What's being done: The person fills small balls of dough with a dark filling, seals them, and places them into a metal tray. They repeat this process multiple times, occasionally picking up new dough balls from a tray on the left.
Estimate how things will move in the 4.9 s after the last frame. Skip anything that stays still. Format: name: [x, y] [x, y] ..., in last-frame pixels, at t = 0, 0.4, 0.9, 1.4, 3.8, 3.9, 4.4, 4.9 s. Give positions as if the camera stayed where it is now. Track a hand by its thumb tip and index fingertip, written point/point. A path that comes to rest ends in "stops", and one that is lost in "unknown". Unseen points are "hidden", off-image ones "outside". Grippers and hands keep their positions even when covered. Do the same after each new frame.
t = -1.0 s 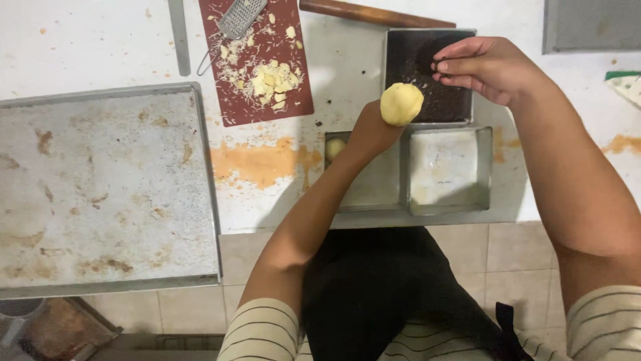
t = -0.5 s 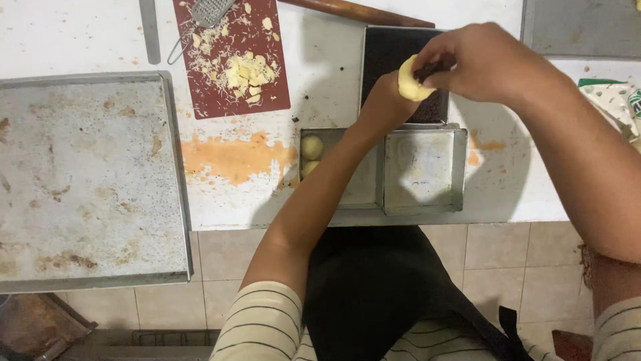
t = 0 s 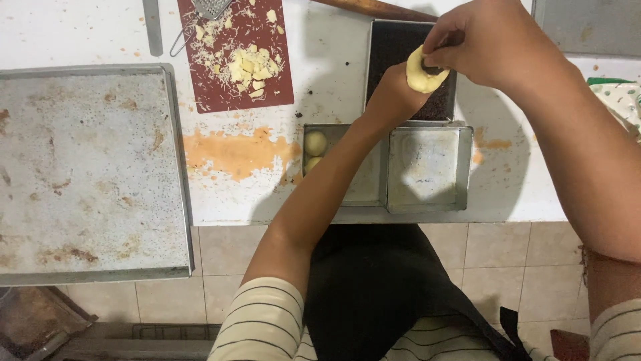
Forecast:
pale yellow dough ball: [424, 71] [422, 73] [421, 72] [397, 85] [456, 77] [444, 96] [402, 154] [386, 144]
pinch of dark chocolate filling: [432, 66] [429, 66] [427, 67] [400, 83] hidden hidden hidden hidden
left hand: [439, 82]/[437, 77] [435, 85]/[433, 78] [424, 81]/[428, 65] [403, 100]/[404, 96] [414, 86]/[410, 81] [398, 74]/[422, 76] [385, 115]/[416, 114] [352, 120]/[390, 98]
right hand: [430, 59]/[425, 56] [434, 57]/[422, 58] [420, 52]/[423, 52] [437, 51]/[424, 47] [473, 74]/[474, 64] [461, 96]/[459, 91] [411, 146]/[400, 143] [393, 161]/[375, 139]

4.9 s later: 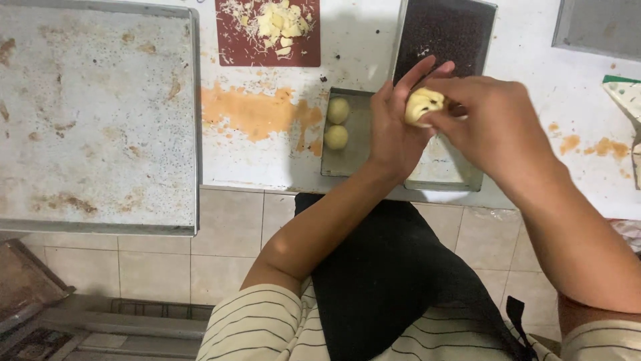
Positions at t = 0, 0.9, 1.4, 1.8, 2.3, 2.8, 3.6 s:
pale yellow dough ball: [425, 106] [404, 117] [413, 114] [402, 124] [402, 119] [402, 134] [399, 131]
left hand: [390, 80]/[432, 61] [385, 83]/[426, 64] [383, 85]/[427, 64] [381, 88]/[428, 72] [382, 84]/[425, 69] [393, 94]/[433, 76] [378, 97]/[420, 74]
right hand: [431, 123]/[417, 97] [418, 119]/[402, 116] [426, 113]/[406, 93] [417, 150]/[391, 119] [416, 134]/[409, 115] [403, 142]/[390, 125] [415, 122]/[392, 137]

